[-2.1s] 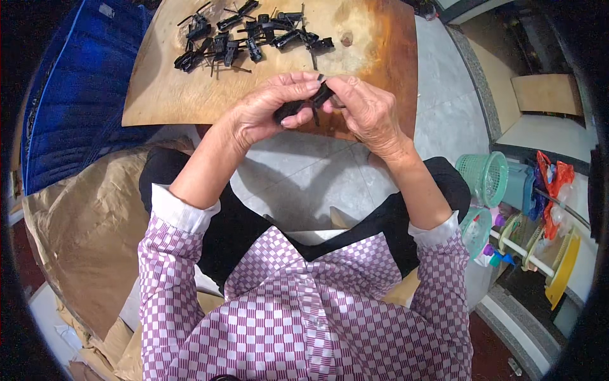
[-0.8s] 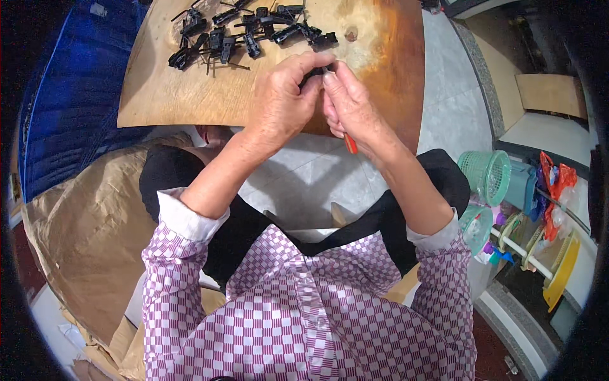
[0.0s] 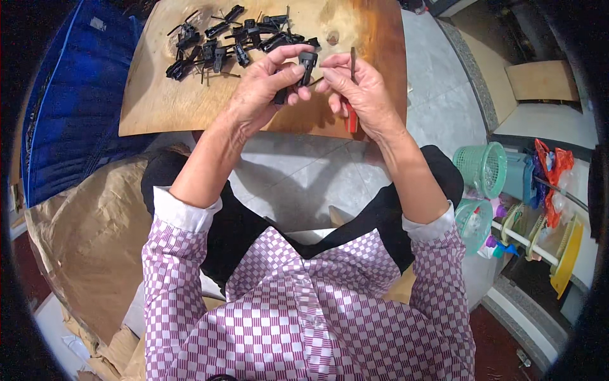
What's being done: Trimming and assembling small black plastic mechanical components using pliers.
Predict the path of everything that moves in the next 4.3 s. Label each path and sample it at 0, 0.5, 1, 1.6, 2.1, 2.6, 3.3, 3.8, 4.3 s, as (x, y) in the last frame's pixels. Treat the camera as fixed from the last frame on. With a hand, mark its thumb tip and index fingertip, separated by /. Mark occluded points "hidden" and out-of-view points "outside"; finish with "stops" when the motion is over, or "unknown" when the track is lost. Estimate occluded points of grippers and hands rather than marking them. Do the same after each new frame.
red-handled trimming tool: (353, 95) (345, 100) (340, 129) hidden hidden hidden hidden hidden hidden
black plastic component: (306, 67) (315, 80) (297, 79) (277, 67) hidden hidden hidden hidden hidden
black plastic component: (310, 43) (310, 43) (310, 43) (310, 43) (310, 43) (328, 49) (281, 63) (270, 63) (288, 72)
left hand: (302, 67)/(309, 51) (317, 94)/(323, 70) (306, 90)/(305, 72) (285, 78)/(282, 60) unknown
right hand: (328, 70)/(324, 67) (321, 78)/(321, 80) (315, 82)/(306, 92) (289, 74)/(282, 70) (312, 76)/(307, 73) (331, 53)/(331, 36) (327, 82)/(308, 57) (325, 78)/(319, 71) (319, 86)/(316, 91)

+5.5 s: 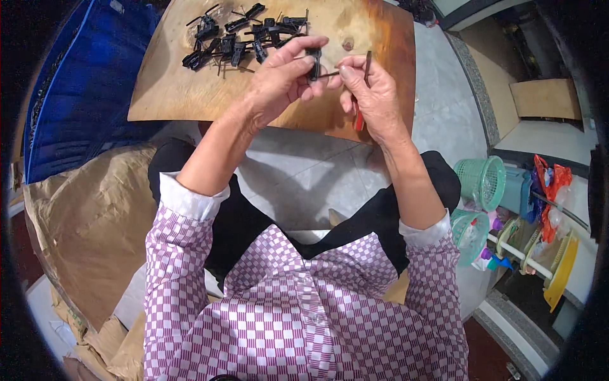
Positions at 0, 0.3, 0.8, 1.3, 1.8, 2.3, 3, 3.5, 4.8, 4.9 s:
red-handled trimming tool: (364, 93) (360, 103) (358, 102) (347, 120) (344, 118) (340, 123) (348, 116) (354, 111) hidden hidden
black plastic component: (313, 63) (327, 93) (332, 75) (340, 63) (334, 56) (316, 59) (228, 69) hidden hidden hidden
black plastic component: (291, 41) (291, 41) (291, 41) (291, 41) (291, 41) (291, 41) (298, 41) (321, 61) (316, 83) (316, 82)
left hand: (313, 61)/(325, 44) (333, 86)/(354, 75) (332, 84)/(344, 63) (332, 77)/(340, 55) (328, 74)/(337, 55) (318, 79)/(328, 58) (248, 44)/(254, 40) (322, 85)/(324, 44) (327, 94)/(324, 76) (326, 94)/(322, 76)
right hand: (346, 66)/(338, 62) (340, 79)/(330, 81) (336, 69)/(331, 68) (342, 75)/(328, 85) (337, 74)/(324, 78) (328, 77)/(318, 81) (313, 49)/(327, 46) (337, 82)/(337, 100) (331, 89)/(331, 100) (329, 90)/(330, 101)

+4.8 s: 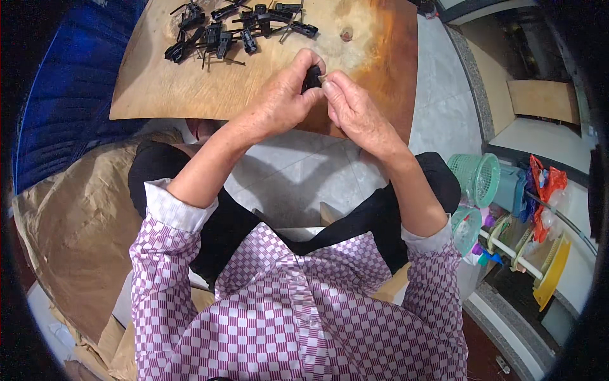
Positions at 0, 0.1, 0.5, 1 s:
black plastic component: (312, 77) (312, 77) (318, 69) (316, 55)
left hand: (323, 88)/(320, 69) (322, 88)/(318, 69) (321, 76)/(322, 57) (318, 50)/(329, 34)
right hand: (328, 84)/(327, 94) (325, 84)/(326, 95) (321, 75)/(321, 80) (350, 62)/(340, 61)

